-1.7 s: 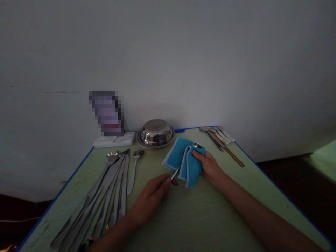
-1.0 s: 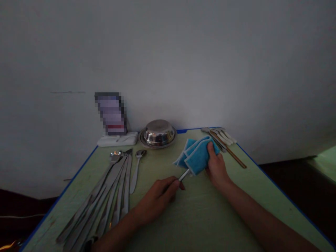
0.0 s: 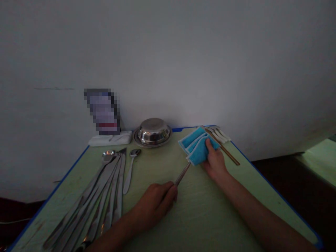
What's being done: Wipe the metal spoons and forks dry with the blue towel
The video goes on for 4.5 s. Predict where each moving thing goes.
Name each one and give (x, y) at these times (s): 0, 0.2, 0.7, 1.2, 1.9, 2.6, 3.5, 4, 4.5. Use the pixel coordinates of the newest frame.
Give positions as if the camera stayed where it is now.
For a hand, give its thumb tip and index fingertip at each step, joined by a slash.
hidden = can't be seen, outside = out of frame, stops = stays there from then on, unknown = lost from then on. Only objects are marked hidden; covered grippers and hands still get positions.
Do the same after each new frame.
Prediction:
blue towel: (198, 146) (183, 159) (189, 154) (185, 158) (186, 156) (191, 153) (188, 156) (192, 150) (185, 157)
long metal spoon: (188, 165) (180, 167) (184, 168) (183, 168) (184, 166) (185, 166) (185, 166) (188, 166) (183, 167)
left hand: (178, 189)/(174, 205) (174, 182)/(172, 198) (178, 186)/(174, 201) (176, 184)/(173, 200) (176, 184)/(173, 198) (175, 184)/(171, 199) (174, 181)/(171, 198) (178, 186)/(174, 202) (175, 182)/(172, 200)
right hand: (205, 139)/(203, 139) (191, 149)/(189, 150) (195, 145)/(194, 147) (193, 146)/(190, 149) (195, 146)/(192, 148) (196, 145)/(194, 145) (195, 148)/(192, 149) (201, 143)/(198, 144) (193, 148)/(189, 149)

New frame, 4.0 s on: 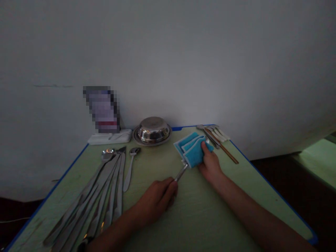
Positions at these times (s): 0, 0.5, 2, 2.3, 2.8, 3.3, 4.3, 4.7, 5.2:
blue towel: (192, 149) (185, 156) hidden (190, 194) (200, 195) (208, 190) (193, 201) (197, 194) (193, 161)
long metal spoon: (188, 165) (183, 166) hidden (196, 182) (193, 183) (188, 178) (190, 190) (193, 182) (201, 176)
left hand: (179, 184)/(174, 200) (176, 180)/(173, 198) (170, 174)/(168, 186) (162, 172)/(164, 180) (172, 176)/(169, 190) (165, 170)/(162, 191) (169, 176)/(166, 195) (168, 175)/(168, 184) (167, 172)/(167, 183)
right hand: (201, 141)/(198, 143) (193, 147)/(190, 148) unknown

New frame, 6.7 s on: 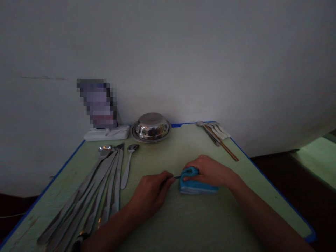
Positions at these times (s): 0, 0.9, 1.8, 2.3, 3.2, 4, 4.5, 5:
blue towel: (195, 183) (181, 158) (181, 159) (183, 156) (185, 154) (190, 150) (185, 148) (189, 116)
long metal spoon: (186, 176) (183, 157) (180, 159) (183, 160) (183, 161) (183, 160) (181, 152) (143, 93)
left hand: (173, 180)/(174, 184) (169, 172)/(175, 172) (170, 171)/(174, 171) (171, 172)/(174, 176) (171, 171)/(175, 175) (170, 171)/(173, 175) (166, 164)/(170, 167) (67, 88)/(84, 101)
right hand: (184, 179)/(186, 177) (190, 145)/(185, 148) (190, 145)/(187, 146) (195, 141)/(190, 143) (195, 142)/(190, 144) (202, 140)/(195, 143) (196, 134)/(189, 137) (186, 98)/(180, 96)

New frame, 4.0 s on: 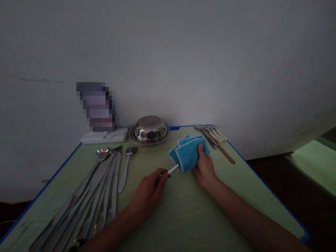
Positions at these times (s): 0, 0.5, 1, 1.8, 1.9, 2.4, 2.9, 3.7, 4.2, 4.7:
blue towel: (188, 153) (183, 151) (188, 121) (188, 156) (191, 158) (181, 160) (175, 168) (174, 161) (183, 144) (184, 136)
long metal spoon: (182, 163) (180, 155) (144, 98) (152, 127) (156, 132) (161, 143) (160, 149) (154, 145) (142, 129) (142, 127)
left hand: (168, 174)/(172, 178) (165, 166)/(169, 170) (73, 94)/(87, 106) (47, 113)/(71, 108) (60, 122)/(77, 119) (122, 141)/(121, 146) (133, 156)/(134, 167) (136, 148)/(132, 164) (73, 129)/(64, 157) (87, 129)/(72, 156)
right hand: (200, 143)/(193, 146) (194, 137)/(187, 140) (185, 103)/(179, 102) (175, 141)/(169, 148) (176, 145)/(174, 152) (165, 154)/(166, 158) (157, 160)/(161, 162) (157, 151)/(159, 155) (170, 140)/(170, 139) (172, 124)/(173, 121)

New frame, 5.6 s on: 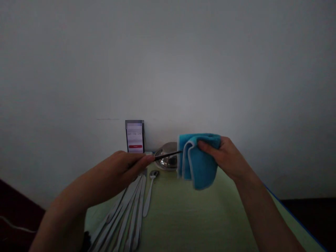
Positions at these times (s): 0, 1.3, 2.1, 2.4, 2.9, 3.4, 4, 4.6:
blue towel: (198, 159) (203, 167) (189, 194) (195, 186) (203, 173) (191, 189) (210, 162) (192, 189)
long metal spoon: (178, 152) (174, 158) (179, 175) (181, 173) (176, 161) (182, 174) (182, 151) (184, 171)
left hand: (152, 162)/(141, 178) (145, 164)/(131, 179) (174, 177)/(163, 186) (166, 172)/(155, 181) (150, 163)/(136, 178) (176, 175)/(164, 184) (150, 156)/(138, 170) (168, 168)/(159, 177)
right hand: (197, 145)/(194, 146) (194, 160)/(193, 158) (176, 186)/(176, 185) (183, 182)/(182, 176) (192, 160)/(192, 159) (180, 182)/(182, 178) (202, 149)/(204, 151) (181, 179)/(185, 179)

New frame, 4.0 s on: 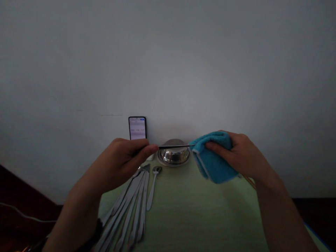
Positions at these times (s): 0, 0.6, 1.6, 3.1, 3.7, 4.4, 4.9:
blue towel: (214, 157) (196, 183) (198, 141) (206, 179) (201, 178) (192, 169) (203, 145)
long metal spoon: (186, 146) (189, 165) (194, 141) (171, 152) (165, 152) (190, 154) (204, 151)
left hand: (155, 149)/(143, 163) (173, 162)/(164, 171) (179, 150)/(173, 167) (140, 126)/(146, 132) (136, 125)/(143, 130) (178, 151)/(184, 144) (178, 150)/(178, 131)
right hand: (207, 143)/(208, 146) (185, 173)/(189, 173) (211, 129)/(202, 129) (196, 167)/(196, 173) (192, 166)/(189, 170) (185, 154)/(187, 162) (206, 130)/(206, 134)

